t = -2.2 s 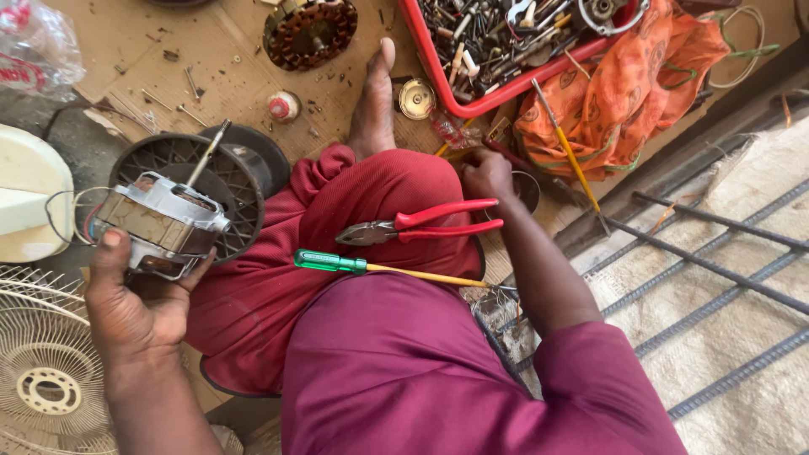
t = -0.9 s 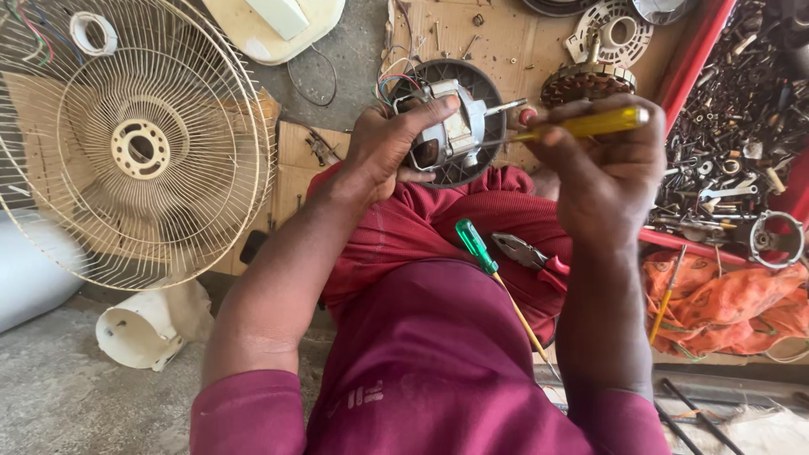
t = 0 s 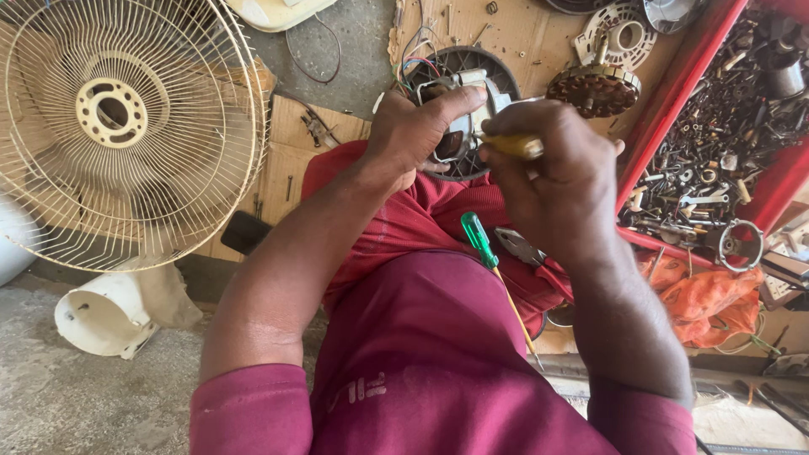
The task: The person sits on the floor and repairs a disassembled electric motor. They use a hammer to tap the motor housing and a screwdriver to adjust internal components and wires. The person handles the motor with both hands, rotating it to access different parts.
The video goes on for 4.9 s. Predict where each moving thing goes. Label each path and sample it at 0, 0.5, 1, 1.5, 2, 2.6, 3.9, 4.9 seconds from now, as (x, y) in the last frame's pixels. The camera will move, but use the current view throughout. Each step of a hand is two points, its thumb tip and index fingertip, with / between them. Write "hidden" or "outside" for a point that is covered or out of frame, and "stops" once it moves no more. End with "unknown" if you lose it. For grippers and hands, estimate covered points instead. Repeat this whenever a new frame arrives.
silver electric motor with shaft: (458, 116) (456, 112) (456, 115) (457, 107) (458, 95) (454, 119) (503, 112) (436, 131)
short yellow-handled screwdriver: (508, 145) (479, 161) (498, 148) (474, 154) (441, 161) (513, 136) (695, 163) (533, 106)
left hand: (475, 96)/(468, 93) (472, 93)/(462, 99) (473, 96)/(464, 103) (475, 94)/(465, 107) (470, 91)/(455, 114) (468, 95)/(457, 109) (488, 141)/(540, 66) (430, 162)/(422, 86)
right hand: (493, 145)/(516, 122) (474, 155)/(483, 137) (480, 149)/(495, 128) (472, 154)/(478, 138) (465, 162)/(461, 144) (487, 144)/(502, 124) (703, 166)/(731, 152) (517, 118)/(551, 72)

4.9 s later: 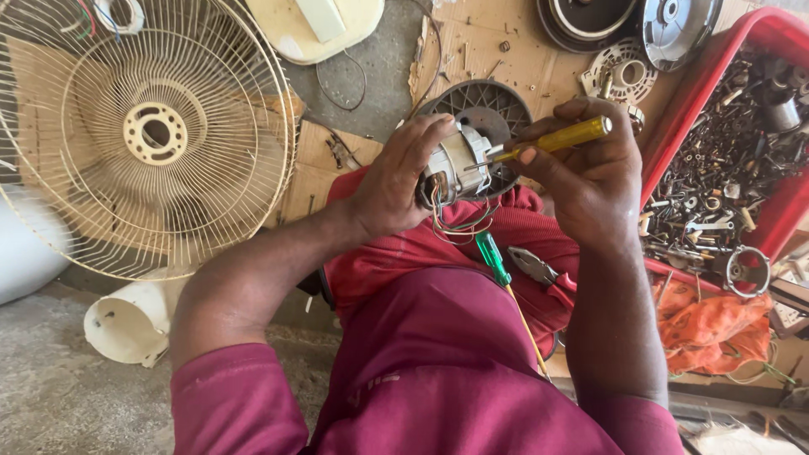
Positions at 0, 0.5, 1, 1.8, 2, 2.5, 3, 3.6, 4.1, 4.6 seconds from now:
short yellow-handled screwdriver: (546, 143) (539, 137) (513, 138) (496, 144) (490, 146) (490, 153) (487, 157) (485, 143) (484, 137) (488, 126)
left hand: (446, 190)/(446, 122) (453, 199)/(435, 114) (458, 202)/(436, 117) (457, 193)/(433, 113) (455, 188)/(430, 107) (466, 200)/(437, 109) (463, 195)/(431, 113) (456, 187)/(430, 110) (464, 183)/(426, 107) (458, 182)/(426, 106)
right hand: (532, 153)/(563, 114) (528, 145)/(554, 114) (483, 154)/(507, 117) (469, 161)/(491, 126) (468, 160)/(488, 127) (471, 163)/(487, 135) (467, 169)/(482, 140) (461, 156)/(474, 125) (461, 151)/(476, 120) (464, 144)/(483, 111)

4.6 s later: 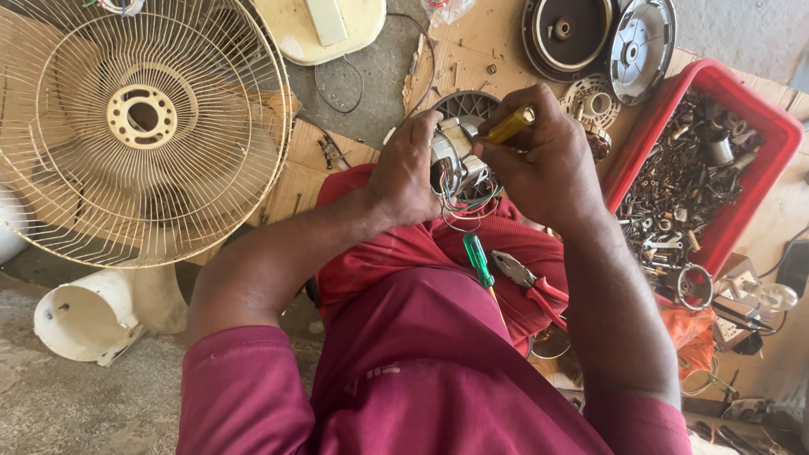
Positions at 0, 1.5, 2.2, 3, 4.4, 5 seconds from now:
silver electric motor with shaft: (455, 155) (441, 181) stops
short yellow-handled screwdriver: (503, 130) (502, 171) (487, 186) (489, 201) (495, 202) (501, 200)
left hand: (455, 185)/(436, 111) (452, 212)/(422, 155) (460, 212)/(423, 155) stops
right hand: (479, 145)/(500, 116) (485, 179)/(511, 159) (463, 190)/(477, 176) (468, 200)/(483, 195) (476, 204)/(495, 199) (476, 198)/(499, 198)

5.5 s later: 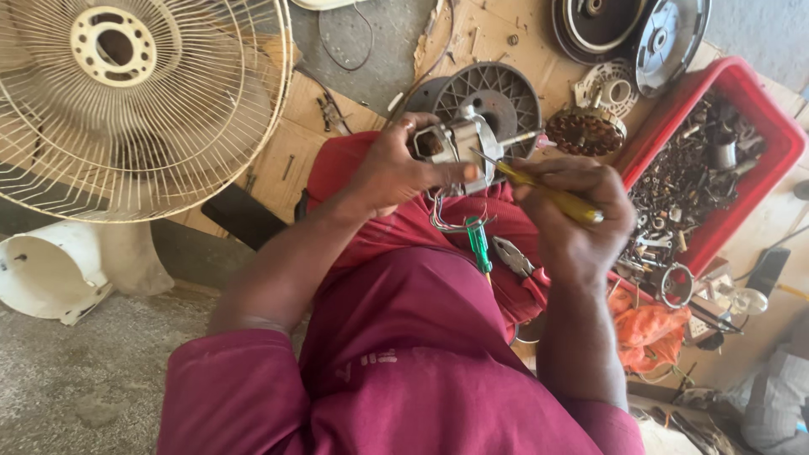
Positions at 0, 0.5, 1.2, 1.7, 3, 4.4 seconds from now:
silver electric motor with shaft: (458, 152) (462, 149) (460, 151) (461, 154) (519, 133) (490, 162)
short yellow-handled screwdriver: (546, 190) (538, 209) (542, 181) (539, 173) (612, 195) (570, 179)
left hand: (469, 175)/(434, 124) (471, 152)/(439, 121) (472, 161)/(439, 123) (470, 160)/(437, 126) (495, 164)/(540, 92) (487, 202)/(482, 123)
right hand: (525, 191)/(549, 189) (519, 210)/(544, 205) (523, 195)/(533, 178) (527, 185)/(533, 167) (651, 195)/(650, 180) (550, 190)/(598, 159)

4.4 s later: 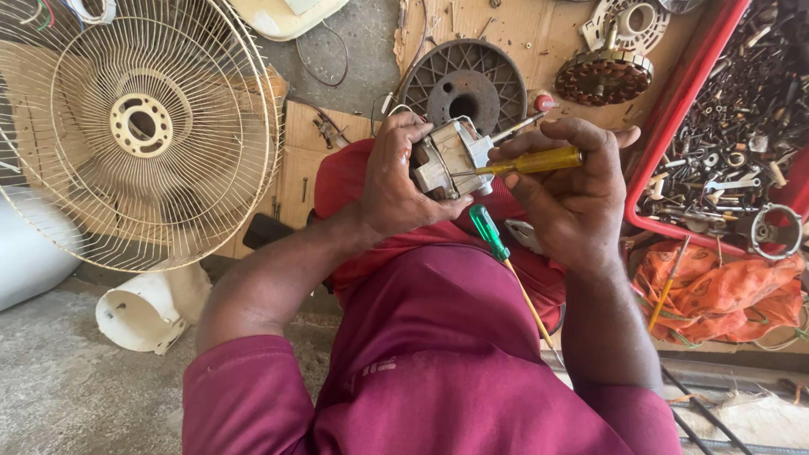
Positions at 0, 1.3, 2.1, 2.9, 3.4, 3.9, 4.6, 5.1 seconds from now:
short yellow-handled screwdriver: (525, 164) (530, 151) (529, 179) (518, 180) (520, 166) (515, 170) (501, 156) (518, 156)
right hand: (510, 179)/(548, 136) (528, 156)/(560, 127) (521, 184)/(554, 175) (509, 180)/(542, 173) (523, 166)/(555, 154) (508, 175)/(541, 166) (484, 158)/(503, 144) (508, 158)/(537, 149)

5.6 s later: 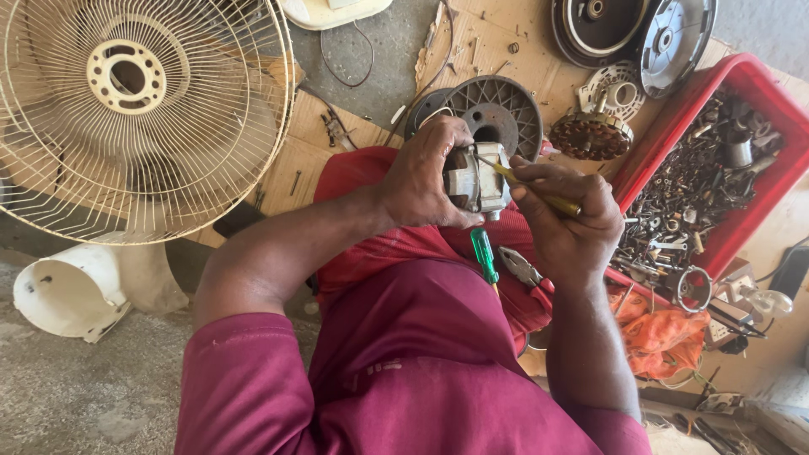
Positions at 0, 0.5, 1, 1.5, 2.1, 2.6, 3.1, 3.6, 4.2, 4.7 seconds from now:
silver electric motor with shaft: (478, 178) (477, 177) (479, 172) (478, 173) (480, 174) (479, 175) (478, 175) (480, 168) (513, 134) (508, 147)
short yellow-handled screwdriver: (533, 190) (540, 185) (552, 216) (526, 212) (542, 203) (549, 197) (557, 183) (604, 206) (545, 242) (541, 239)
left hand: (478, 216)/(466, 138) (478, 217)/(468, 138) (468, 220)/(477, 131) (463, 207)/(474, 132) (466, 207)/(477, 130) (465, 205)/(478, 131) (464, 206)/(476, 131) (467, 203)/(477, 120) (505, 140)/(510, 111) (477, 135)/(510, 113)
right hand: (519, 189)/(545, 188) (528, 185)/(557, 182) (539, 215)/(576, 199) (515, 214)/(534, 196) (524, 204)/(551, 183) (536, 200)/(563, 181) (552, 182)/(583, 163) (620, 222)/(623, 220) (544, 259)/(556, 236) (537, 257)/(547, 233)

